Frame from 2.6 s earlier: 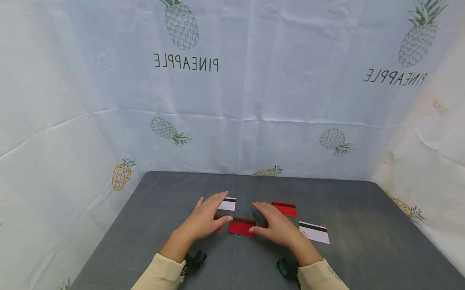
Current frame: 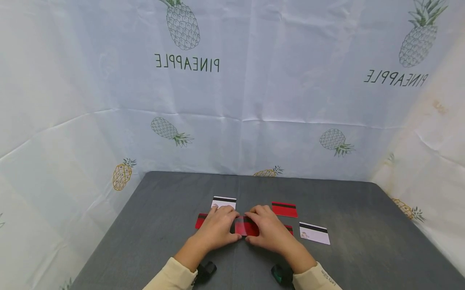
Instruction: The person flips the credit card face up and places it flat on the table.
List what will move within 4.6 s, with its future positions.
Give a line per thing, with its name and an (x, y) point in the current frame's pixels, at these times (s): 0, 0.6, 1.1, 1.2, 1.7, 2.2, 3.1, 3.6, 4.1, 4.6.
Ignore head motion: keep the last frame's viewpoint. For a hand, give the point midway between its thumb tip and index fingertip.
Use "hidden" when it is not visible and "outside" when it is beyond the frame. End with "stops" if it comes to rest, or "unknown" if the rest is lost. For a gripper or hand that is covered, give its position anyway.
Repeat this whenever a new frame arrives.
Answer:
red VIP card: (247, 226) (249, 225) (247, 221) (246, 221) (245, 220) (244, 220) (245, 228) (243, 231) (244, 233) (257, 234)
left hand: (239, 228) (242, 227) (242, 228) (242, 228) (243, 228) (237, 227) (237, 231) (236, 234) (236, 234) (208, 221)

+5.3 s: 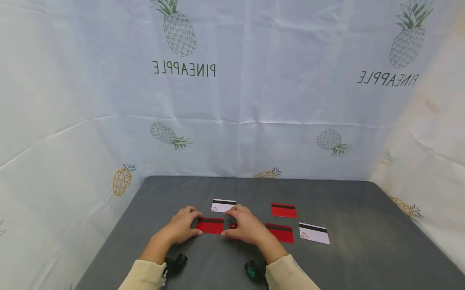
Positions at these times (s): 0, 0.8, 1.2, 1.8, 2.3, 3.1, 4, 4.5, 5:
right hand: (223, 226) (219, 232) (216, 230) (217, 230) (217, 228) (209, 223) (212, 220) (213, 225) (213, 226)

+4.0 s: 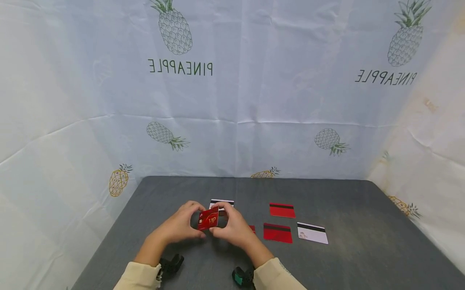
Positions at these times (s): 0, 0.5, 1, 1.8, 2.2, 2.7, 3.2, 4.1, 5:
red VIP card: (208, 219) (206, 221) (205, 223) (206, 230) stops
left hand: (204, 228) (199, 227) (198, 227) (198, 235) (198, 235) (198, 236) (199, 233) (213, 205) (213, 209)
right hand: (210, 220) (210, 226) (211, 226) (213, 235) (213, 235) (216, 223) (228, 207) stops

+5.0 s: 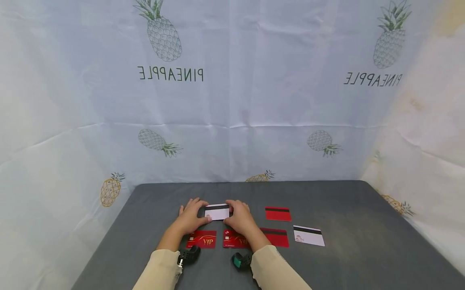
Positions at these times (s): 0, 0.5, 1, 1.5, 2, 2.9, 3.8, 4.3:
right hand: (224, 213) (222, 213) (214, 214) (214, 213) (211, 213) (217, 213) (219, 217) (219, 221)

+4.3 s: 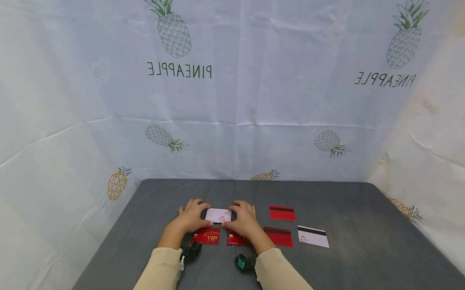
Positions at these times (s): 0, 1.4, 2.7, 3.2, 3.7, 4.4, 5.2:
left hand: (210, 219) (218, 214) (269, 239) (268, 239) (269, 239) (277, 240) (279, 239)
right hand: (224, 218) (270, 228) (288, 242) (288, 241) (288, 240) (280, 240) (282, 235)

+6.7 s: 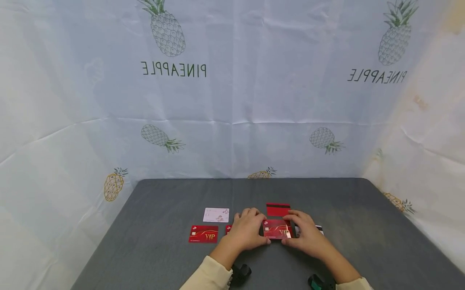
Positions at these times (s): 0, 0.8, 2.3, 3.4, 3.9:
red card with black stripe: (278, 209) (278, 209) (279, 210) (268, 216) (268, 213)

